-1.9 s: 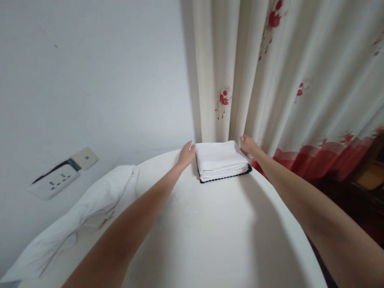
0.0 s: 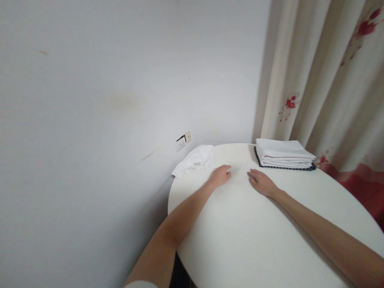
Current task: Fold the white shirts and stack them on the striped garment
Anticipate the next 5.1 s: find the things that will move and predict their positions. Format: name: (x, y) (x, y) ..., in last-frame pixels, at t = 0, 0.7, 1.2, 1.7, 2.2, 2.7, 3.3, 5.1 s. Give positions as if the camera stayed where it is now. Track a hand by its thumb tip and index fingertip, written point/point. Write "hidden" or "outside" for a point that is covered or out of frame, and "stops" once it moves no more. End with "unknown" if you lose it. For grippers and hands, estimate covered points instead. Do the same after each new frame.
white collared shirt: (196, 159) (196, 161) (198, 161) (204, 161) (226, 171) (232, 176) (233, 177) (241, 175)
left hand: (230, 172)/(231, 167) (203, 165)/(198, 158) (203, 165)/(201, 163) (205, 165)/(205, 165) (223, 176)/(224, 177) (228, 190)/(235, 170) (231, 175)/(233, 176) (215, 158)/(219, 164)
right hand: (250, 179)/(247, 174) (250, 179)/(247, 174) (251, 179)/(248, 174) (251, 179)/(248, 174) (254, 171)/(250, 166) (245, 181)/(241, 172) (248, 177)/(245, 167) (266, 164)/(260, 164)

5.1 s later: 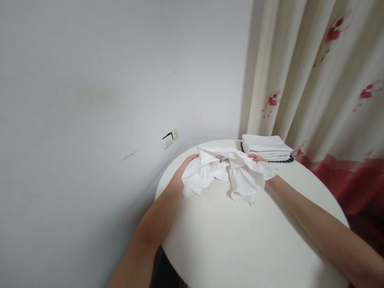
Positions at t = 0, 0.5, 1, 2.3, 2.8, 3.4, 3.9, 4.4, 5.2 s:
white collared shirt: (228, 170) (215, 166) (204, 162) (213, 160) (215, 162) (210, 161) (211, 165) (215, 171) (214, 183)

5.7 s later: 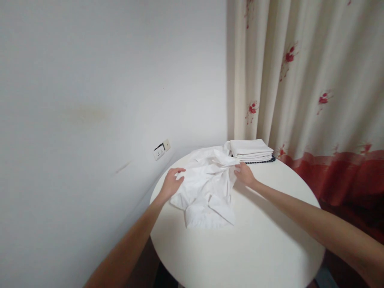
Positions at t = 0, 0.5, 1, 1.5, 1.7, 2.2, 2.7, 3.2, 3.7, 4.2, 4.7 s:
white collared shirt: (207, 184) (216, 190) (219, 192) (215, 193) (215, 192) (216, 191) (210, 199) (208, 203) (209, 207) (207, 205) (207, 203)
left hand: (183, 177)/(185, 171) (181, 202)/(184, 194) (208, 191)/(210, 180) (177, 174)/(181, 175) (153, 179)/(155, 181) (184, 181)/(188, 177) (176, 192)/(173, 189) (179, 192)/(173, 190) (188, 166)/(186, 163) (201, 164)/(200, 159) (199, 160)/(199, 156)
right hand: (236, 170)/(233, 166) (265, 171)/(259, 163) (249, 177)/(250, 170) (266, 168)/(260, 168) (292, 161)/(287, 164) (252, 170)/(248, 168) (244, 177)/(240, 175) (246, 179)/(243, 177) (225, 166)/(224, 163) (217, 162)/(218, 159) (218, 160)/(218, 157)

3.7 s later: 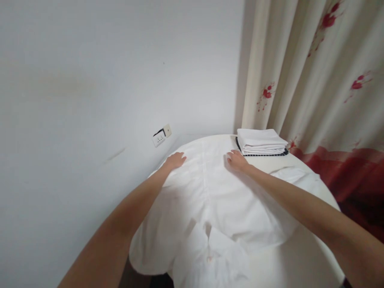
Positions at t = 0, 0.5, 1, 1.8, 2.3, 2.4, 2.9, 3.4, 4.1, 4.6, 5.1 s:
left hand: (188, 155)/(187, 152) (202, 153)/(202, 148) (201, 149)/(201, 145) (251, 151)/(245, 142) (214, 149)/(215, 144) (203, 151)/(202, 146) (198, 156)/(200, 151) (177, 148)/(173, 147) (215, 173)/(219, 163) (194, 202)/(204, 196) outside/(204, 247)
right hand: (229, 158)/(228, 154) (220, 153)/(221, 148) (221, 150)/(221, 147) (265, 137)/(266, 136) (235, 143)/(232, 140) (227, 150)/(223, 146) (221, 160)/(221, 153) unknown

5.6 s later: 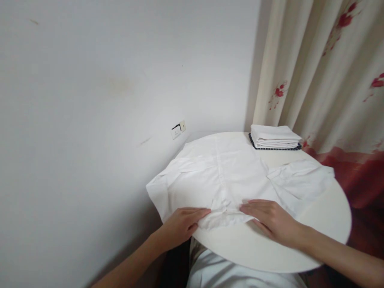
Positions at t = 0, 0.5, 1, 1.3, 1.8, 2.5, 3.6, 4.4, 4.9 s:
left hand: (195, 225)/(213, 212) (201, 238)/(214, 215) (200, 215)/(209, 203) (206, 212)/(213, 197) (200, 205)/(205, 191) (199, 204)/(205, 190) (201, 206)/(204, 190) (175, 187)/(178, 179) (173, 189)/(174, 188)
right hand: (251, 222)/(238, 213) (250, 237)/(229, 223) (252, 243)/(231, 223) (233, 212)/(224, 195) (237, 207)/(230, 195) (236, 178)/(234, 164) (208, 160)/(207, 160) (235, 142)/(240, 140) (233, 142)/(230, 137)

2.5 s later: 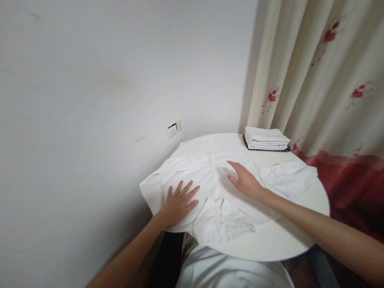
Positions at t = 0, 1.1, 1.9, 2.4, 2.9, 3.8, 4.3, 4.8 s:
left hand: (193, 202)/(198, 188) (194, 203)/(198, 188) (169, 184)/(172, 176) (167, 186)/(167, 186) (162, 183)/(163, 187) (189, 206)/(191, 204) (172, 169)/(175, 168) (170, 172)/(168, 174)
right hand: (229, 176)/(227, 163) (202, 159)/(202, 159) (229, 142)/(234, 141) (227, 142)/(224, 137) (222, 137)/(221, 139) (235, 131)/(234, 124) (215, 121)/(211, 113) (229, 116)/(228, 112)

